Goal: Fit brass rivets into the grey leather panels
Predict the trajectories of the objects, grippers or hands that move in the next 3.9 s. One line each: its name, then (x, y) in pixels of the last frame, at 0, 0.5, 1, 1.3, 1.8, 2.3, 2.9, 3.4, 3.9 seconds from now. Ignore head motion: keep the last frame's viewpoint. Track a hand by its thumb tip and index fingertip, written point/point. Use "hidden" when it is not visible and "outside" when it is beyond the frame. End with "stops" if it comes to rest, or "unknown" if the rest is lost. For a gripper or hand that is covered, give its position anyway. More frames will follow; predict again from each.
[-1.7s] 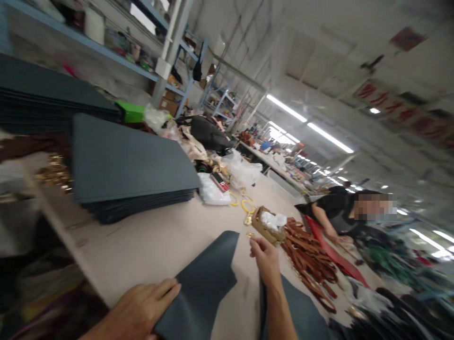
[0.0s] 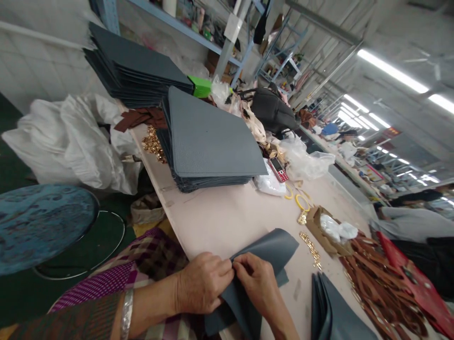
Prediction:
grey leather panel: (254, 279) (261, 271) (256, 271) (253, 269) (256, 271) (263, 288) outside outside outside
brass rivet: hidden hidden hidden hidden hidden (243, 265) outside (391, 323) outside
handful of brass rivet parts: hidden hidden hidden hidden hidden hidden hidden (230, 282) (234, 297)
left hand: (223, 296)/(230, 279) (209, 286)/(235, 273) (224, 300)/(232, 278) (224, 302)/(232, 279) (224, 299)/(231, 280) (217, 281)/(241, 274) outside (239, 285)/(248, 265) (234, 297)/(249, 256)
right hand: (239, 263)/(234, 269) (240, 264)/(236, 256) (237, 260)/(239, 258) (239, 260)/(235, 267) (237, 259)/(239, 263) (261, 251)/(257, 250) (325, 337)/(309, 297) outside (300, 326)/(300, 309)

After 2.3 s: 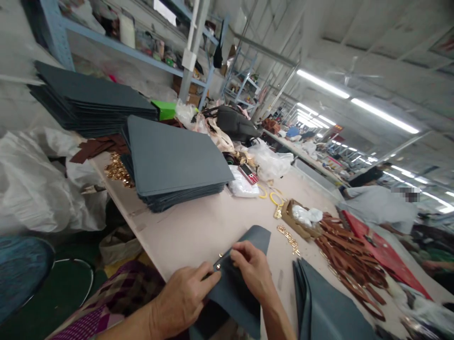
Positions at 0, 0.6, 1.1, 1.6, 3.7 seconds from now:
grey leather panel: (238, 283) outside (366, 339) (349, 322) hidden
brass rivet: (218, 267) outside (351, 284) (357, 312) hidden
handful of brass rivet parts: hidden hidden (209, 289) (211, 300) hidden
left hand: (198, 293)/(222, 279) outside (218, 289)/(226, 268) (212, 301)/(222, 257) (147, 236)/(163, 228)
right hand: (236, 252)/(234, 252) (297, 311)/(285, 282) outside (279, 311)/(279, 296) (192, 219)/(188, 217)

